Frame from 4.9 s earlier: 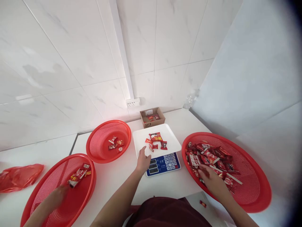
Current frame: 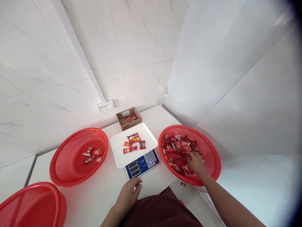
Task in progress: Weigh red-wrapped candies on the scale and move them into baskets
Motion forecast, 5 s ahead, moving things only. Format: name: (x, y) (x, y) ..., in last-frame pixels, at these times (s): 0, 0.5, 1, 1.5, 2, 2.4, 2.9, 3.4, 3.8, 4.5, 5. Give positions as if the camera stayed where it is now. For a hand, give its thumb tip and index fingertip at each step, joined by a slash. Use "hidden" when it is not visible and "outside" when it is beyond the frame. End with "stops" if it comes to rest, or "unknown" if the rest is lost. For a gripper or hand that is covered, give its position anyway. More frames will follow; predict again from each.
small red plastic basket: (79, 157) (79, 157) (79, 157) (82, 163) (36, 174) (83, 160) (86, 160) (84, 166) (81, 168) stops
small red and gold candy: (126, 151) (126, 151) (126, 151) (126, 151) (126, 151) (126, 151) (126, 151) (126, 151) (126, 152) (77, 165) (77, 165)
small red candy: (134, 148) (134, 148) (134, 148) (134, 148) (134, 148) (134, 148) (134, 148) (134, 148) (134, 148) (134, 148) (128, 151)
left hand: (140, 184)/(143, 183) (139, 183)/(142, 181) (108, 167)/(105, 161) (61, 186)/(40, 194) (34, 207)/(48, 188) (45, 199)/(54, 179) (62, 180)/(54, 176) (58, 180)/(56, 172) (124, 155)/(126, 150) (119, 154)/(121, 149) (126, 154)/(130, 150)
right hand: (188, 157)/(186, 153) (183, 165)/(178, 163) (167, 162)/(166, 157) (165, 164)/(165, 159) stops

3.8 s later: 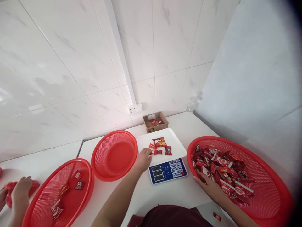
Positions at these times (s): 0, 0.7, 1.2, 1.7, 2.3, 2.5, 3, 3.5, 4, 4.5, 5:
large red and yellow candy packet: (159, 142) (159, 142) (159, 142) (159, 142) (159, 142) (160, 143) (143, 141) (120, 159) stops
small flat orange-red candy: (152, 146) (152, 146) (152, 146) (148, 141) (128, 146) (113, 149) stops
dark red candy packet: (168, 151) (168, 151) (168, 151) (168, 151) (168, 151) (168, 151) (168, 151) (169, 150) (139, 146) (127, 158) (127, 158)
small red and gold candy: (152, 152) (116, 152) (116, 152) (116, 152) (116, 152) (116, 152) (116, 152) (116, 152) hidden hidden hidden
small red candy: (159, 152) (159, 152) (153, 152) (114, 153) (114, 153) (114, 153) (114, 153) (114, 153) hidden hidden hidden
left hand: (149, 155)/(151, 151) (145, 153)/(146, 149) (151, 155)/(154, 152) (150, 147)/(151, 142) (137, 147)/(139, 144) (157, 148)/(158, 141) (139, 148)/(143, 139) (168, 155)/(170, 152) (140, 151)/(143, 148) (132, 168)/(129, 162) (127, 163)/(126, 159)
right hand: (194, 176)/(194, 172) (194, 177)/(194, 173) (194, 177)/(194, 173) (195, 177)/(194, 174) (195, 177)/(194, 174) (195, 177)/(194, 174) (194, 177)/(194, 174) (194, 177)/(194, 174) (194, 176)/(193, 173) (203, 173)/(203, 166) (207, 170)/(210, 172)

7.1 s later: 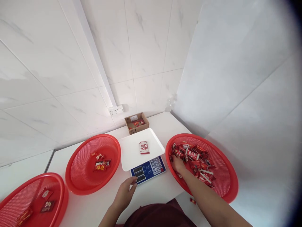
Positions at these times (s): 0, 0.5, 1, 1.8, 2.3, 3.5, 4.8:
orange and red candy packet: hidden hidden hidden (146, 154) (143, 145) stops
red candy packet with gold picture: hidden hidden (150, 163) (144, 172) (138, 180) (140, 178) (140, 155)
red and white candy packet: hidden hidden hidden hidden hidden (135, 173) (122, 175)
left hand: (136, 184)/(138, 179) (136, 184)/(139, 179) (146, 160)/(154, 161) (138, 161)/(146, 163) (137, 165)/(144, 170) (142, 173)/(141, 170) (123, 173)/(124, 176)
right hand: (170, 160)/(170, 157) (176, 161)/(173, 157) (150, 163)/(147, 159) (148, 153)/(148, 151) (150, 149)/(153, 144) (144, 176)/(144, 174) (169, 173)/(169, 160)

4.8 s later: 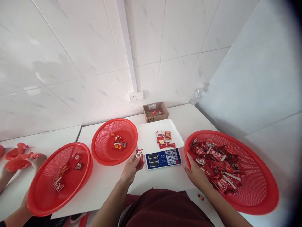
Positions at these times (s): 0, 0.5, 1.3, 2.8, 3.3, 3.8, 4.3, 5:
narrow red candy: (171, 144) (171, 144) (171, 144) (167, 139) stops
red and white candy packet: (139, 156) (155, 140) hidden (151, 137) stops
left hand: (141, 155)/(141, 158) (154, 141)/(152, 140) (168, 140)/(167, 133) (139, 163)/(140, 159) (144, 164)/(145, 161) (146, 165)/(147, 163) (145, 166)/(147, 165) (147, 167)/(149, 165)
right hand: (186, 165)/(187, 153) (186, 166)/(187, 153) (187, 166)/(187, 153) (167, 149)/(166, 142) (197, 158)/(196, 152) (198, 165)/(196, 160) (197, 167)/(191, 161) (194, 154)/(194, 147)

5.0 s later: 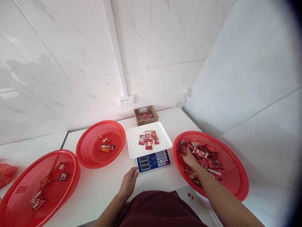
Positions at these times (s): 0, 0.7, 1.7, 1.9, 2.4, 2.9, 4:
small red wrapped candy: hidden hidden (160, 148) (152, 138) stops
right hand: (182, 155)/(181, 148) (188, 161)/(185, 156) (157, 143)/(158, 142) (158, 141)/(158, 138) (172, 162)/(168, 156) (166, 157)/(163, 151) (183, 152)/(183, 150)

